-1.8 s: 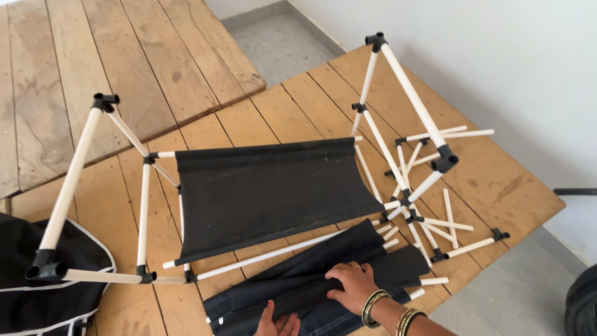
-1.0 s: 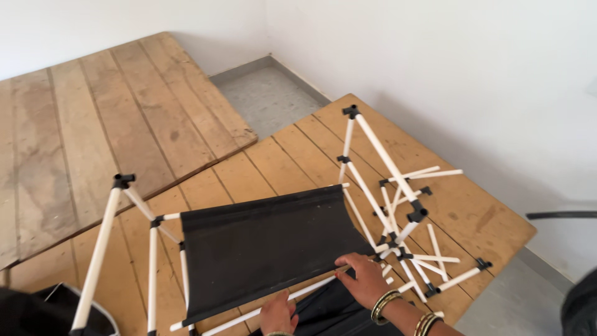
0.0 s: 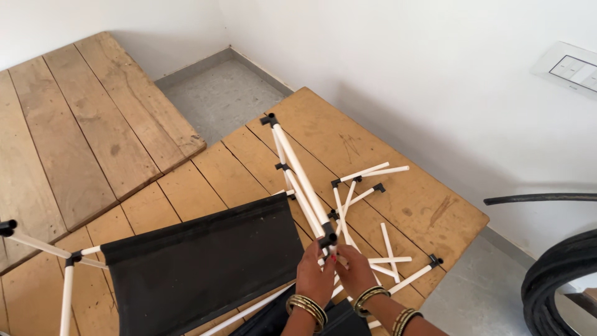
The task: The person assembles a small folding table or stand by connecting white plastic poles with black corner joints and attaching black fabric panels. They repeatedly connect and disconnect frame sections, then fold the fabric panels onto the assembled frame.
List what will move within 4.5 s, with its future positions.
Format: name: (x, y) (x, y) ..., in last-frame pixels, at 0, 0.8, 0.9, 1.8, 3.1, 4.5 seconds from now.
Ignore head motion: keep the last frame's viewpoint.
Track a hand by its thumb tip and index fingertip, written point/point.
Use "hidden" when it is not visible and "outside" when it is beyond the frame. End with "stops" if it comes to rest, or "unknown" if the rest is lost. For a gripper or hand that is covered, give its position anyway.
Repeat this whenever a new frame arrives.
U-shaped white pole section with black joints: (300, 177) (319, 168) (327, 167) (343, 168) (311, 161) (312, 166)
white pole rack frame with black joints: (304, 205) (321, 203) (326, 199) (331, 195) (332, 207) (336, 206)
left hand: (331, 255)/(321, 241) (338, 248)/(337, 253) (342, 248)/(344, 250) (329, 218)/(342, 247) (311, 254)/(305, 243) (316, 259)/(305, 257)
right hand: (334, 261)/(336, 248) (332, 253)/(331, 242) (332, 257)/(332, 248) (328, 268)/(327, 261) (311, 258)/(324, 263) (308, 254)/(329, 267)

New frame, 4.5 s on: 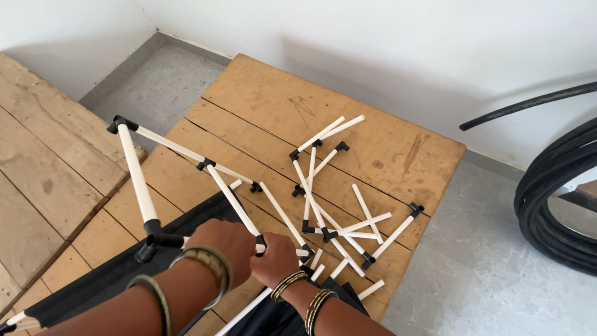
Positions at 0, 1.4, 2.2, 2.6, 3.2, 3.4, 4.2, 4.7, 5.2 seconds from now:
U-shaped white pole section with black joints: (136, 175) (171, 185) (182, 195) (200, 191) (204, 215) (198, 213) (205, 203) (203, 202) (202, 213)
white pole rack frame with black joints: (232, 201) (226, 202) (252, 270) (235, 216) (250, 223) (246, 220) (249, 199) (245, 197) (243, 198)
left hand: (235, 263)/(225, 263) (242, 278)/(232, 260) (147, 208)/(146, 199) (155, 172)/(157, 144) (156, 153)/(159, 150) (159, 154)/(159, 152) (155, 152)/(157, 145) (176, 191)/(181, 171) (186, 183)/(179, 175)
right hand: (238, 254)/(266, 260) (265, 267)/(267, 229) (241, 208)/(237, 198) (241, 186)/(236, 180) (208, 178)/(224, 164) (208, 177)/(221, 167) (212, 179)/(214, 174) (204, 175)/(208, 169) (203, 182)/(203, 170)

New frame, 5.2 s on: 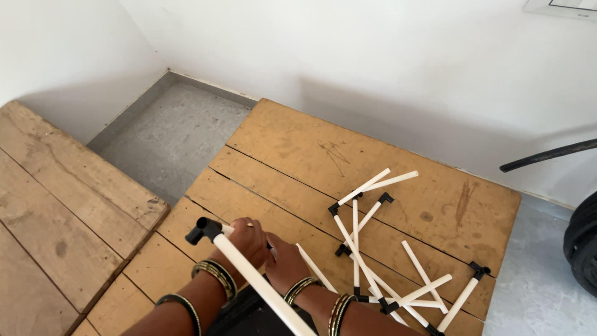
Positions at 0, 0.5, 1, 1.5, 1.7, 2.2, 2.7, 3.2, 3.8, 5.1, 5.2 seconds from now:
U-shaped white pole section with black joints: (268, 292) (301, 282) (294, 293) (301, 260) (305, 251) (224, 169) (240, 173) (142, 230) (126, 287) (189, 215) (210, 201)
white pole rack frame with black joints: (312, 269) (313, 265) (311, 315) outside outside outside (296, 325) (280, 306) (285, 308) outside outside
left hand: (247, 255)/(238, 245) (243, 260)/(240, 254) (242, 264)/(237, 256) (245, 280)/(239, 272) (253, 289)/(245, 282) (257, 271)/(247, 283) (251, 290)/(244, 288) (255, 289)/(245, 280) (248, 290)/(239, 283) (289, 294)/(287, 263) (302, 293)/(307, 256)
right hand: (265, 252)/(262, 236) (256, 252)/(255, 240) (275, 259)/(267, 268) (269, 282)/(271, 302) (270, 294)/(273, 313) (269, 295)/(269, 310) (275, 294)/(275, 307) (276, 295)/(277, 304) (283, 293)/(282, 303) (296, 280)/(291, 276) (302, 276)/(299, 272)

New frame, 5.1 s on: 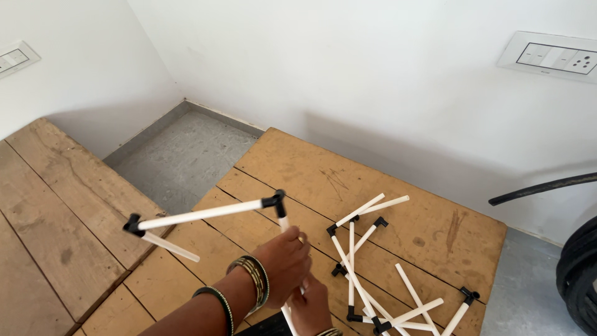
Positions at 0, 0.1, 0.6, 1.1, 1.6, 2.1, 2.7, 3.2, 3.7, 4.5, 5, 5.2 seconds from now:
U-shaped white pole section with black joints: (201, 215) (219, 205) (316, 188) (350, 211) (360, 225) (351, 232) (336, 239) stops
left hand: (287, 287)/(287, 261) (299, 287)/(305, 254) (327, 284)/(323, 263) (346, 310)/(342, 294) (346, 319)/(344, 306) (341, 324)/(337, 312) outside/(310, 324) outside outside outside outside outside
right hand: (293, 281)/(288, 278) (299, 278)/(296, 276) (345, 271)/(339, 274) (360, 286)/(354, 290) (366, 292)/(360, 293) (359, 293)/(364, 307) (332, 285)/(346, 277) (272, 324)/(284, 307) outside outside outside outside

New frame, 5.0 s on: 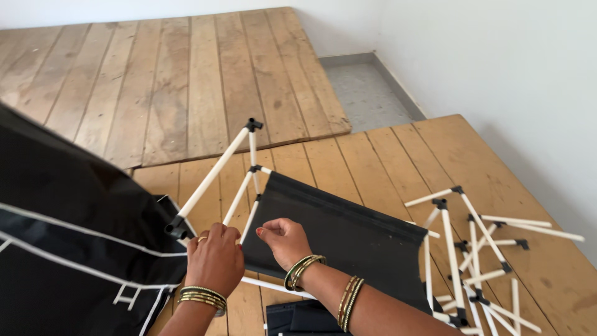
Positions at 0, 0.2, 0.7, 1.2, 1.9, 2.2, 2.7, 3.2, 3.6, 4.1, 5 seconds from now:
black fabric shelf panel with poles: (340, 247) (340, 247) (340, 247) (340, 247) (340, 247) (340, 247) (303, 232) (296, 232) (304, 226) (305, 226) (325, 231)
white pole rack frame with black joints: (451, 257) (451, 257) (451, 257) (451, 257) (451, 257) (451, 257) (247, 184) (242, 183) (232, 195) (230, 201) (223, 212)
left hand: (237, 249)/(236, 239) (231, 262)/(229, 254) (212, 275)/(194, 267) (226, 281)/(213, 275) (253, 220)/(249, 220) (251, 181)/(242, 178) (260, 166)/(251, 166) (254, 164)/(255, 166) (253, 162)/(253, 165) (252, 162)/(252, 165) (277, 238)/(253, 226)
right hand: (258, 230)/(263, 229) (252, 239)/(256, 238) (231, 268)/(235, 261) (252, 286)/(253, 265) (267, 204)/(272, 199) (263, 179)/(269, 171) (261, 175)/(267, 180) (260, 175)/(268, 178) (260, 179)/(267, 179) (258, 189)/(275, 198) (280, 171)/(291, 186)

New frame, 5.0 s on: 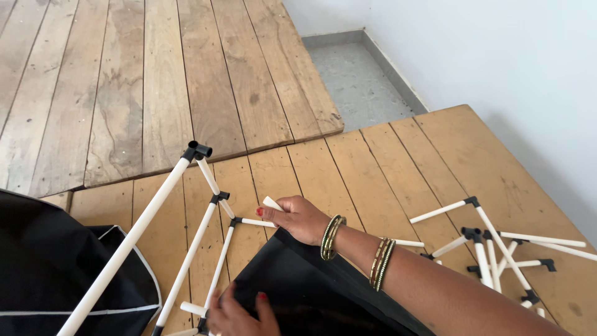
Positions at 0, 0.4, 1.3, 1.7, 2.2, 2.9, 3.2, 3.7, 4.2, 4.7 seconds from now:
black fabric shelf panel with poles: (326, 294) (338, 319) outside outside outside outside outside outside outside outside
white pole rack frame with black joints: (188, 263) (188, 263) (188, 263) (188, 263) (462, 290) (461, 290) (465, 289) (487, 307) (518, 329) (518, 329)
left hand: (261, 296)/(229, 284) (302, 316)/(281, 293) outside outside outside outside outside outside outside outside
right hand: (261, 211)/(277, 227) (284, 240)/(288, 244) (425, 335)/(420, 334) outside outside outside outside outside outside/(502, 329) outside/(507, 325)

